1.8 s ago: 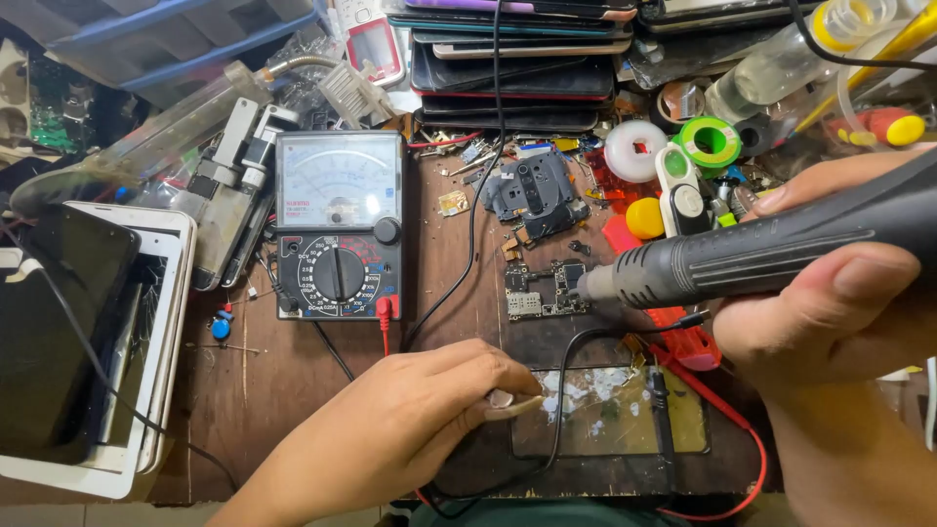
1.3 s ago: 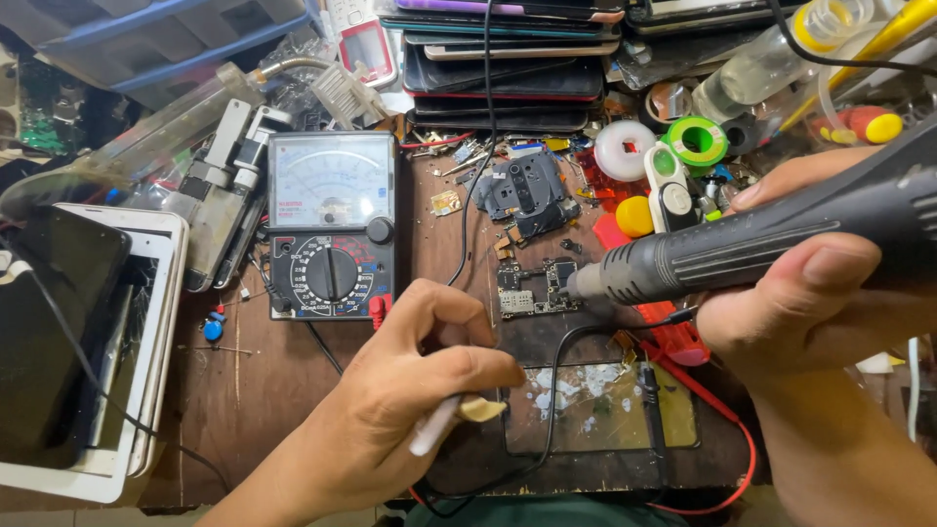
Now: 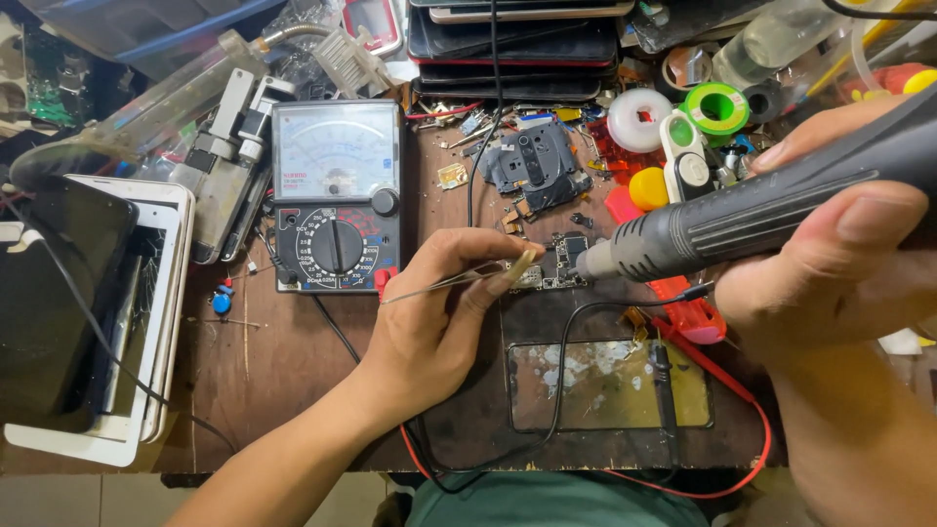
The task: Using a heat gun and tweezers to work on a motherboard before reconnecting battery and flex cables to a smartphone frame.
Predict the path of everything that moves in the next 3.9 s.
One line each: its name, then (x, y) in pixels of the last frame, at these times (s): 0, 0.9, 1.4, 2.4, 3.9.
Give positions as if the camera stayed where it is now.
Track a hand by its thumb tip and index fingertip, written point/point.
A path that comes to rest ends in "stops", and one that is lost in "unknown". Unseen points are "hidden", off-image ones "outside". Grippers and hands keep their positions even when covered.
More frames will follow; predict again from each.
silver tweezers: (447, 283) (471, 282) (479, 282) (487, 286) (487, 282)
left hand: (502, 269)/(517, 250) (526, 281)/(503, 271) (529, 278)/(508, 274) (535, 278)/(508, 287) (537, 277)/(510, 282)
right hand: (877, 172)/(818, 227) (880, 182)/(828, 228) (881, 179)/(813, 225) (883, 181)/(830, 249) (874, 176)/(798, 221)

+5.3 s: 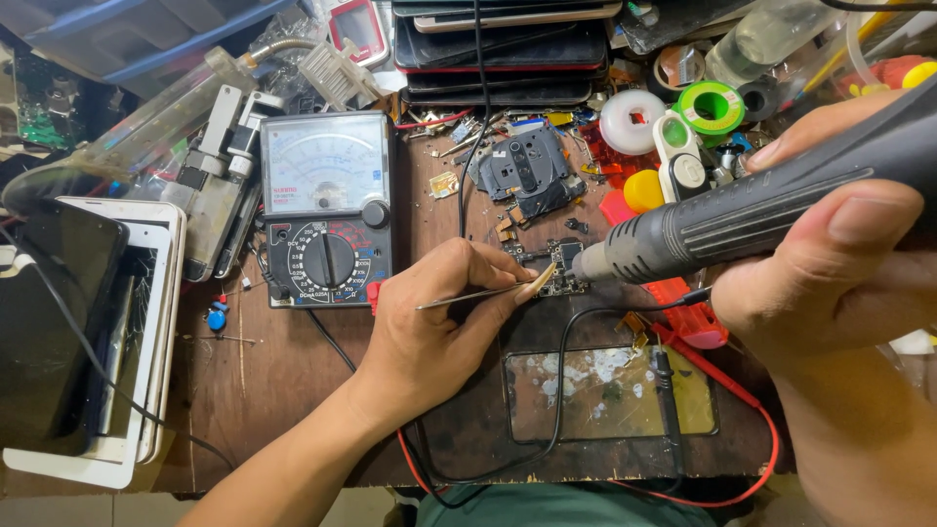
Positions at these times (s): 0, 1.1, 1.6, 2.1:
black heat gun: (761, 209) (760, 210) (791, 212) (859, 202)
silver tweezers: (477, 296) (478, 296) (467, 297) (453, 269)
left hand: (526, 288)/(498, 295) (525, 289)/(497, 295) (517, 286)/(485, 297) (498, 254)/(471, 265)
right hand: (876, 193)/(835, 237) (872, 178)/(809, 245) outside/(856, 187) outside

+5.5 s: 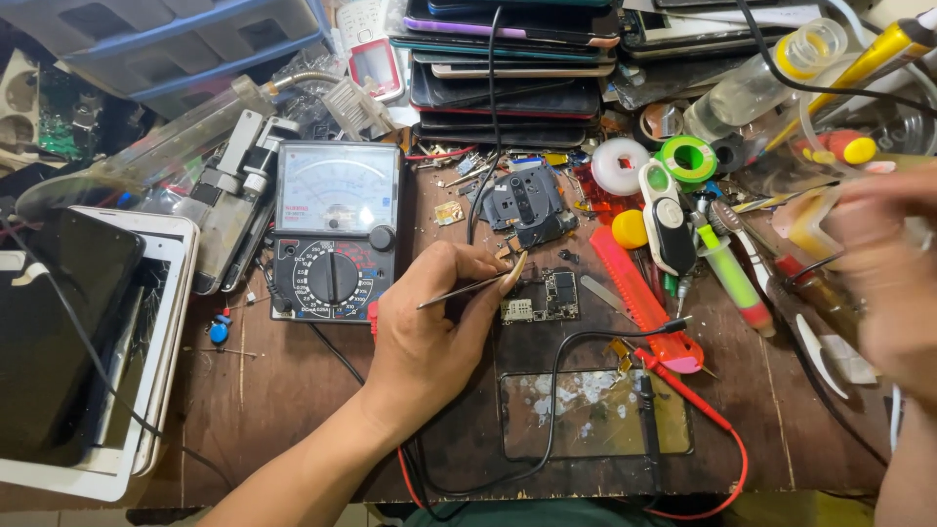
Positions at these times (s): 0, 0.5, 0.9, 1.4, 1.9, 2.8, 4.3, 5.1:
thin flat metal blade tool: (603, 294) (603, 294) (606, 293) (661, 256) (750, 197) (687, 177) (631, 260) (625, 262)
yellow bottle cap: (631, 228) (631, 228) (631, 228) (631, 228) (631, 228) (655, 182) (700, 153) (700, 153)
red utility knife: (643, 302) (643, 302) (643, 302) (662, 309) (680, 305) stops
right hand: (860, 201)/(840, 200) (608, 303)/(633, 280) (623, 310)/(648, 296) (686, 274)/(709, 269) (712, 202)/(763, 182) (658, 203)/(676, 158) (581, 257)/(570, 256) (579, 262)/(567, 258)

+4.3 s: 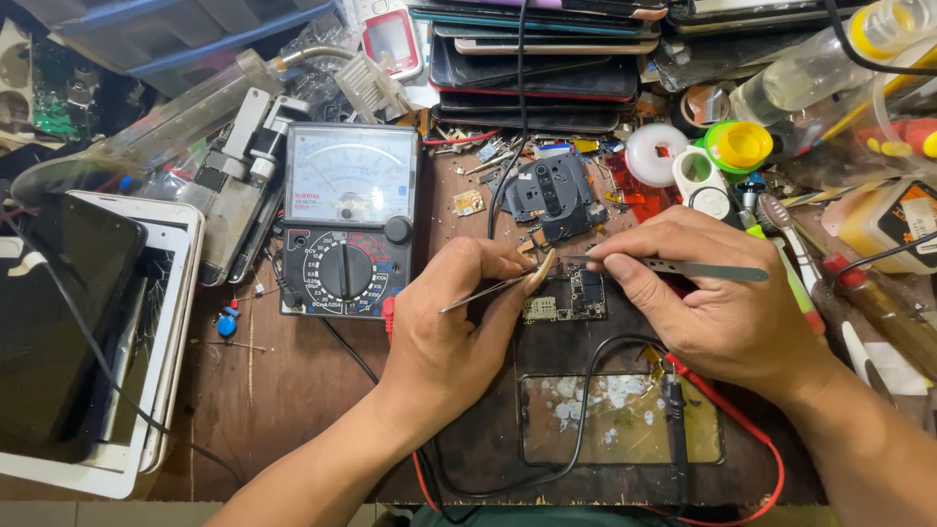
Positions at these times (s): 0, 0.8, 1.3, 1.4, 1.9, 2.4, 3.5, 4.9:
silver tweezers: (489, 291) (489, 292) (486, 292) (486, 297) (480, 333) (505, 353) (506, 366) (510, 352)
thin flat metal blade tool: (676, 268) (671, 269) (687, 264) (706, 258) (905, 272) (871, 327) (752, 380) hidden
red utility knife: (723, 315) (723, 315) (723, 315) (723, 315) (723, 315) (723, 315) (723, 315) (815, 323)
left hand: (529, 278)/(509, 277) (529, 277)/(509, 276) (529, 277)/(504, 281) (532, 284)/(508, 281) (511, 310)/(501, 313) (533, 328)/(523, 325) (535, 336)/(529, 333) (539, 328)/(527, 321)
right hand: (611, 256)/(597, 254) (608, 262)/(594, 257) (619, 254)/(602, 246) (632, 246)/(617, 237) (817, 282)/(768, 295) (800, 281)/(792, 273) (713, 486)/(717, 366) (808, 339)/(805, 309)

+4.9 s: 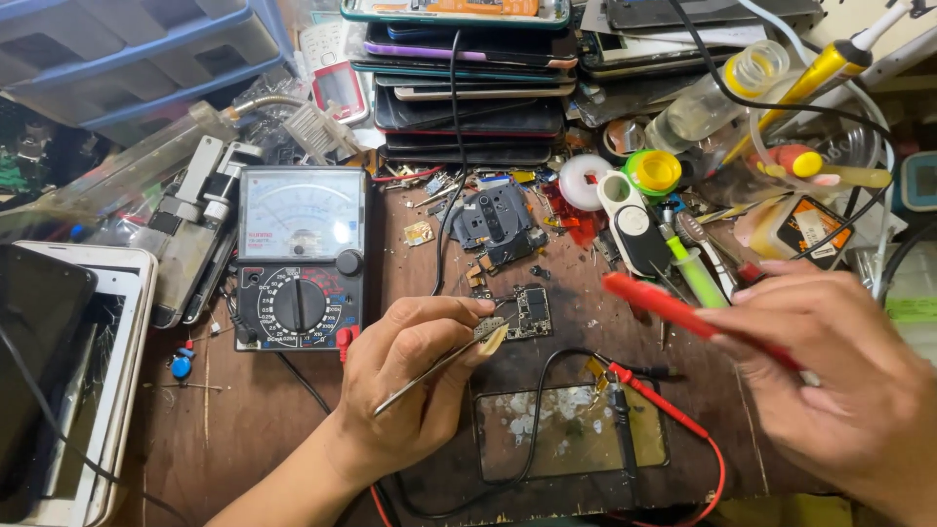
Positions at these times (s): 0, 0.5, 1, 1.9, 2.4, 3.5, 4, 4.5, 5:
silver tweezers: (439, 366) (427, 359) (407, 354) (593, 338) (653, 333) (625, 355) stops
red utility knife: (700, 322) (835, 154) hidden hidden hidden hidden hidden hidden hidden
open teal smartphone frame: (457, 12) (457, 12) (457, 12) (457, 12) (457, 12) hidden hidden (453, 28) (320, 171)
left hand: (475, 344)/(462, 338) (463, 336)/(453, 328) (445, 335)/(429, 317) (515, 388)/(546, 342) (495, 385)/(490, 333) (333, 171)/(326, 165) (339, 177)/(336, 168) (373, 215)/(342, 127) (237, 166)/(277, 74)

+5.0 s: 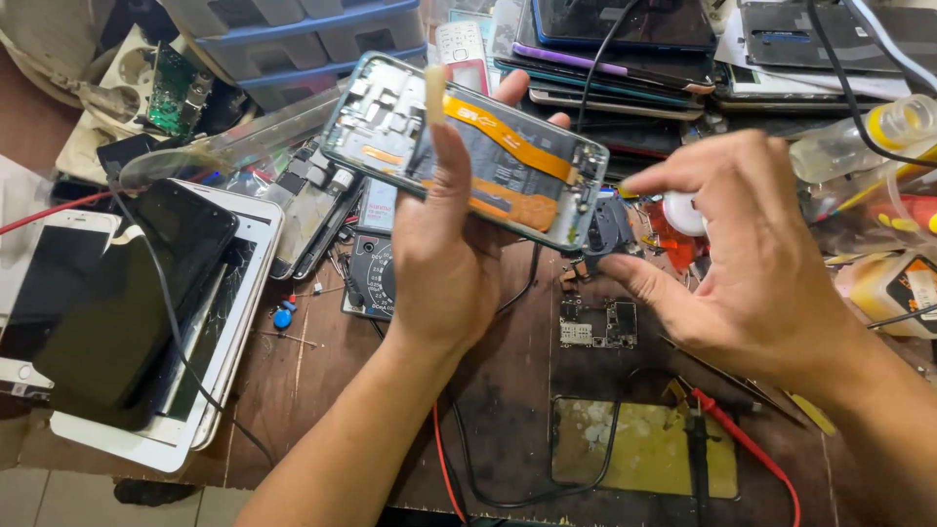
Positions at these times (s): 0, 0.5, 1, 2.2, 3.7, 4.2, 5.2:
phone motherboard: (597, 322) (589, 324) (579, 351) (718, 195) (644, 223) (649, 232) (618, 204)
open teal smartphone frame: (466, 154) (463, 164) (479, 169) (607, 283) (623, 282) (623, 289) (619, 276)
left hand: (443, 134)/(454, 60) (475, 144)/(489, 76) (444, 128)/(505, 85) (578, 196)/(569, 156) (586, 214)/(668, 260) (601, 227)/(560, 290) (572, 206)/(666, 235)
right hand: (612, 270)/(643, 183) (571, 347)/(596, 296) (583, 346)/(606, 366) (738, 199)/(747, 167) (694, 229)/(707, 198) (697, 218)/(701, 209) (713, 276)/(739, 218)

